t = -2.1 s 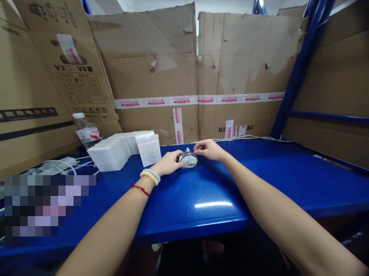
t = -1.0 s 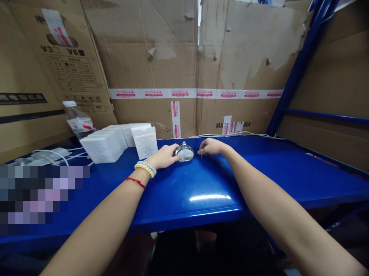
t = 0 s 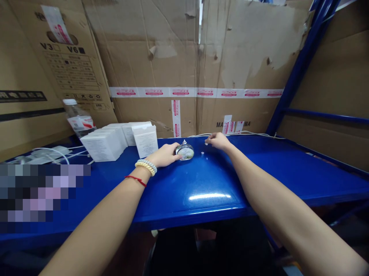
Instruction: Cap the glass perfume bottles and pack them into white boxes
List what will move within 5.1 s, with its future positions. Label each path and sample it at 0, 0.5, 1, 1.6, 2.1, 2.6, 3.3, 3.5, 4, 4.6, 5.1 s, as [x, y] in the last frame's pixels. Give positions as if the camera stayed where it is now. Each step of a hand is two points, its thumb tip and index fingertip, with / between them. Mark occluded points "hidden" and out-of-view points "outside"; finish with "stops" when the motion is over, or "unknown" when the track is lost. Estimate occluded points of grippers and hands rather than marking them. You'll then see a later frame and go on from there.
small spray nozzle: [202, 153] [202, 153] [202, 153] [202, 153] [196, 149] [187, 144] [187, 145] [187, 145] [186, 144] [186, 141] hidden
right hand: [206, 142]/[207, 142] [201, 139]/[202, 139] [203, 134]/[203, 131] [204, 149]/[200, 141] [203, 155]/[201, 155] [188, 138]/[186, 137] [187, 144]/[184, 142] [187, 144]/[184, 142] [187, 144]/[183, 141] [187, 140]/[185, 140] [187, 139]/[186, 143]

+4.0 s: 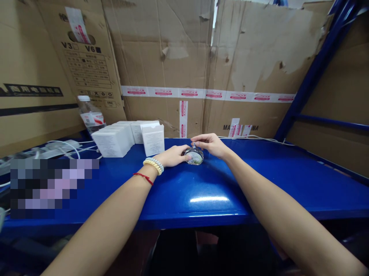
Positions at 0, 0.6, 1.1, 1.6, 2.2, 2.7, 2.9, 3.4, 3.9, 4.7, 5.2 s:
round glass perfume bottle: [194, 156] [193, 153] [190, 152] [189, 152] [192, 153] [194, 154] [194, 153] [194, 154] [194, 154] [194, 154] [211, 147]
silver perfume cap: hidden hidden hidden hidden [208, 148] [200, 134] [203, 132] [200, 139] [194, 140] [194, 143] [214, 138]
left hand: [192, 157]/[193, 152] [193, 155]/[188, 153] [192, 154]/[188, 153] [192, 155]/[187, 152] [190, 155]/[189, 150] [193, 155]/[191, 150] [193, 155]/[191, 150] [192, 155]/[191, 150] [192, 155]/[191, 151] [192, 155]/[189, 148] [147, 127]/[130, 120]
right hand: [194, 145]/[190, 141] [194, 141]/[192, 141] [194, 140]/[192, 144] [192, 142]/[191, 142] [206, 150]/[204, 144] [196, 138]/[197, 131] [199, 136]/[203, 129] [197, 140]/[197, 135] [196, 141]/[190, 136] [195, 155]/[191, 139] [213, 147]/[216, 129]

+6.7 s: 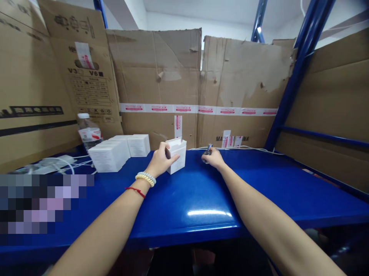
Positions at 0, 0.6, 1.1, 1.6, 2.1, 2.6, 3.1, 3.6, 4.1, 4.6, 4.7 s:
white perfume box: [176, 156] [177, 156] [178, 158] [178, 158] [178, 158] [179, 159] [179, 158] [179, 159] [183, 158] stops
left hand: [177, 154]/[168, 150] [178, 152]/[168, 151] [180, 157]/[173, 146] [180, 157]/[176, 149] [179, 156]/[175, 146] [180, 156]/[174, 149] [183, 158]/[178, 153] [181, 157]/[179, 150] [183, 165]/[183, 151] [182, 168]/[183, 153] [182, 170]/[183, 154]
right hand: [202, 157]/[206, 151] [211, 154]/[212, 150] [213, 156]/[208, 150] [212, 155]/[210, 152] [210, 153]/[207, 150] [208, 158]/[207, 154] [199, 162]/[204, 153] [210, 157]/[208, 152] [211, 156]/[208, 151] [205, 156]/[204, 150] [205, 156]/[204, 152]

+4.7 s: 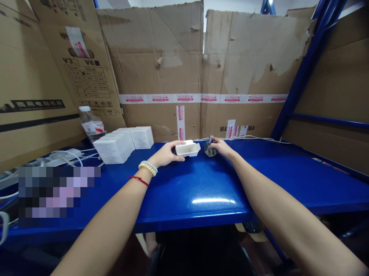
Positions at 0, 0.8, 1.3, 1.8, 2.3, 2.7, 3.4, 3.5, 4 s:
round glass perfume bottle: [210, 150] [211, 149] [210, 148] [209, 148] [207, 145] [207, 142] [210, 148] [210, 148] hidden
silver perfume cap: [211, 140] [212, 139] [211, 139] [211, 139] [211, 136] [213, 132] [211, 139] [211, 138] hidden
left hand: [186, 160]/[187, 145] [184, 159]/[186, 143] [184, 155]/[180, 139] [186, 154]/[182, 141] [185, 155]/[184, 141] [184, 151]/[180, 137] [186, 154]/[181, 139] [186, 153]/[181, 139] [191, 155]/[188, 135]
right hand: [208, 147]/[207, 143] [214, 147]/[211, 140] [211, 143]/[208, 140] [206, 143]/[207, 144] [207, 145]/[208, 142] [205, 141]/[206, 137] [209, 149]/[209, 143] [209, 147]/[212, 139] [188, 151]/[191, 131]

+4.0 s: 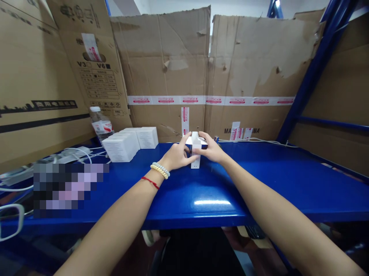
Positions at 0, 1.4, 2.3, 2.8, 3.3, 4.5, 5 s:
left hand: [196, 156]/[192, 135] [194, 160]/[191, 148] [193, 158]/[185, 143] [193, 156]/[185, 143] [190, 153]/[184, 140] [188, 154]/[183, 134] [189, 155]/[186, 140]
right hand: [193, 151]/[196, 132] [214, 140]/[217, 135] [208, 146]/[213, 146] [209, 146]/[212, 145] [214, 149]/[212, 146] [215, 151]/[209, 144] [218, 133]/[219, 128]

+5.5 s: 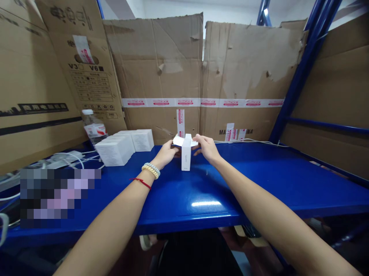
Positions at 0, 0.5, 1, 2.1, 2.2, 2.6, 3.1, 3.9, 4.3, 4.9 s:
round glass perfume bottle: [209, 153] [209, 153] [209, 153] [209, 153] [209, 153] [209, 153] [209, 153] [209, 155] [208, 145] [197, 146]
silver perfume cap: [210, 143] [210, 143] [210, 143] [210, 143] [210, 143] [210, 143] [210, 144] [210, 145] [215, 135] [206, 137]
white perfume box: [186, 153] [183, 151] [186, 152] [187, 154] [187, 154] [187, 154] [187, 153] [188, 151] [184, 152] [181, 165]
left hand: [182, 146]/[182, 144] [187, 148]/[182, 136] [182, 149]/[181, 135] [186, 151]/[180, 144] [186, 151]/[182, 144] [186, 149]/[184, 143] [187, 150]/[184, 144] [187, 153]/[184, 145] [183, 145]/[181, 138] [187, 148]/[188, 151]
right hand: [195, 135]/[191, 142] [189, 145]/[190, 145] [192, 144]/[193, 139] [214, 140]/[211, 135] [213, 144]/[211, 137] [209, 151]/[206, 144] [209, 154]/[206, 149] [208, 155]/[207, 150] [206, 144]/[208, 142] [198, 141]/[196, 142]

